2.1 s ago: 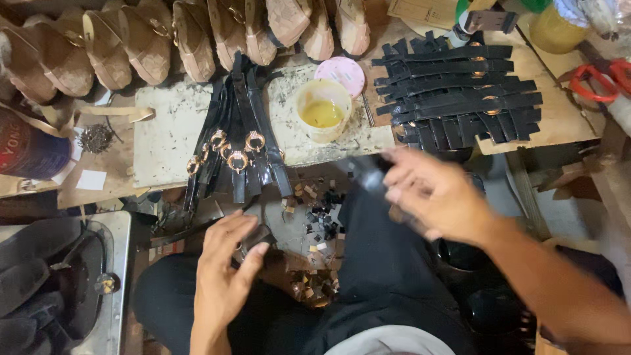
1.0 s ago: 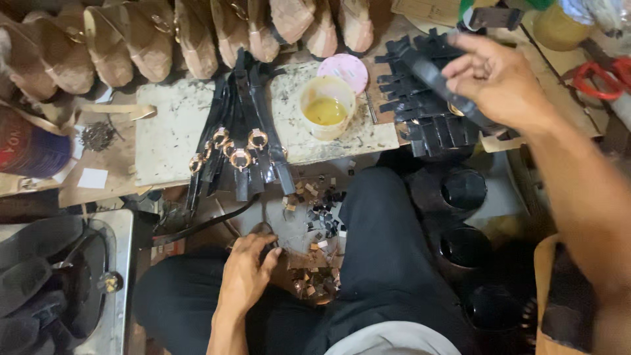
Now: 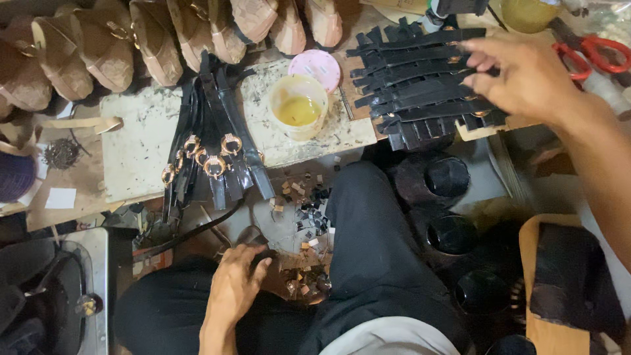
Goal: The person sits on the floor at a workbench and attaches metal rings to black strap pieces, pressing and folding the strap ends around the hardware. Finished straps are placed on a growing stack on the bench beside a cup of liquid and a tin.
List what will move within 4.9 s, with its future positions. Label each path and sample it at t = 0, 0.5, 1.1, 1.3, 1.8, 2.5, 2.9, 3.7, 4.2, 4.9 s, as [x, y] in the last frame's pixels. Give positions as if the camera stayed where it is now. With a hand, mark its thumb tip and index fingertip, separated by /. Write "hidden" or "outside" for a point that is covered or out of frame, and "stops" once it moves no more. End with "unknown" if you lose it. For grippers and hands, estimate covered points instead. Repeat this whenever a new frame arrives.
black strap with gold ring: hidden hidden [259, 243] [265, 269] [307, 269] [322, 250] [312, 253] [306, 257] [295, 257] [276, 242]
left hand: [267, 261]/[262, 247] [264, 252]/[262, 238] [246, 214]/[256, 198] [241, 214]/[253, 199] [304, 257]/[303, 244] [330, 247]/[303, 213] [309, 244]/[311, 231] [303, 251]/[305, 230] [282, 247]/[284, 225] [302, 244]/[305, 248]
right hand: [467, 79]/[461, 44] [298, 197]/[274, 181] [282, 310]/[264, 304] [312, 312]/[292, 302] [295, 142]/[292, 97] [327, 230]/[306, 199] [323, 220]/[310, 198] [323, 220]/[301, 218] [320, 251]/[307, 218] [316, 230]/[308, 201]

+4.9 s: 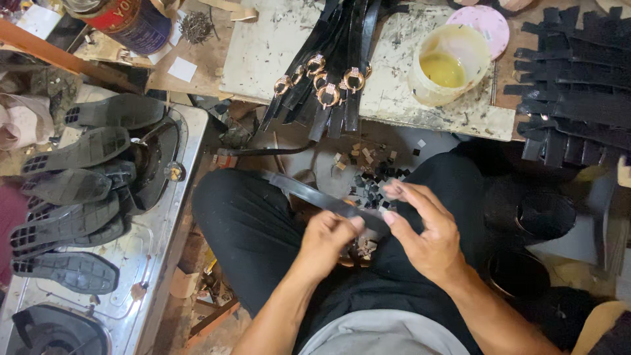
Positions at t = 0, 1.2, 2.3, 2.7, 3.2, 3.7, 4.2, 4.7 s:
black strap with gold ring: [337, 207] [338, 199] outside [603, 101] [597, 99] stops
black strap with gold ring: [353, 80] [353, 80] [353, 80] [353, 80] [353, 80] [353, 80] [353, 80] [441, 138]
left hand: [360, 221]/[361, 226] [347, 207]/[350, 203] [368, 250]/[371, 246] [371, 250]/[370, 241] [367, 249]/[368, 241] [373, 246]/[372, 237] [373, 242]/[368, 231] [373, 225]/[373, 209]
right hand: [387, 217]/[393, 184] [399, 226]/[380, 216] outside [603, 107]/outside [595, 110]/outside [592, 109]/[630, 71] [387, 150]/[377, 116] [422, 122]/[435, 93]

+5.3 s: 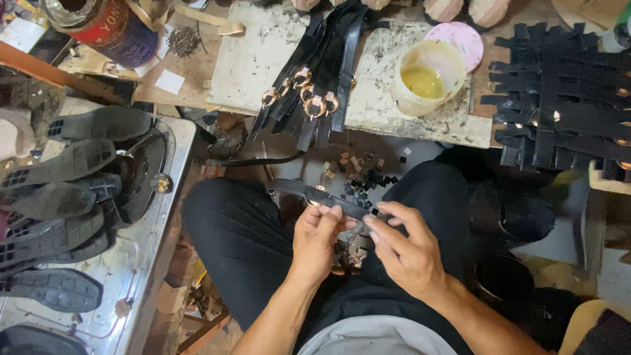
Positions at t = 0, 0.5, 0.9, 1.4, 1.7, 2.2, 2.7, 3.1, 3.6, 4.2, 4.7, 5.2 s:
black strap with gold ring: [322, 197] [316, 204] [317, 204] [323, 204] [362, 215] [327, 193] [335, 200] [349, 221] [357, 231] [347, 219] [522, 171] [574, 113]
left hand: [336, 211]/[337, 213] [334, 217]/[337, 218] [334, 218]/[338, 219] [342, 222]/[342, 225] [366, 253]/[368, 228] [322, 186]/[327, 177] [337, 190]/[344, 175] [351, 205]/[358, 187] [357, 230]/[365, 199] [342, 210]/[343, 184] [324, 202]/[325, 185] [342, 216]/[342, 202]
right hand: [376, 234]/[370, 219] [387, 220]/[373, 205] [384, 220]/[360, 205] [388, 220]/[382, 200] [369, 233]/[380, 194] [394, 186]/[400, 153] [420, 95]/[443, 90] [373, 206]/[357, 184] [395, 200]/[370, 187] [359, 248]/[365, 199] [545, 152]/[604, 102] [589, 92]/outside

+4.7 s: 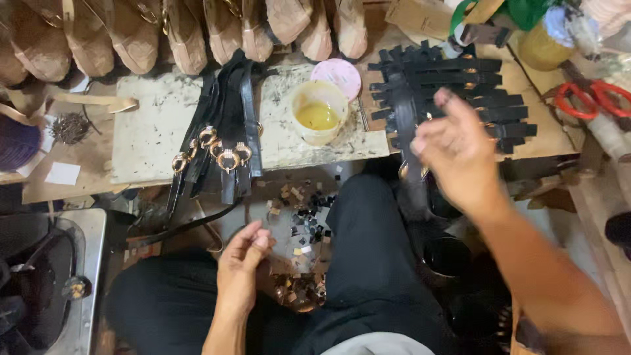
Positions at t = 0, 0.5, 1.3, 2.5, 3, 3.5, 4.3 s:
black strap with gold ring: [412, 163] [440, 106] stops
black strap with gold ring: [251, 128] [251, 128] [251, 128] [262, 231] [260, 221] [273, 220] [324, 228]
left hand: [264, 240]/[262, 223] [286, 248]/[283, 234] [296, 240]/[291, 225] [283, 239]/[284, 239] [277, 226]/[280, 226] [290, 225]/[295, 220] [342, 254]/[335, 252]
right hand: [420, 144]/[443, 98] [442, 88]/[462, 49] [279, 184]/[260, 161] [335, 131]/[343, 110] [327, 233]/[311, 212] [336, 227]/[313, 225] [332, 235]/[333, 187]

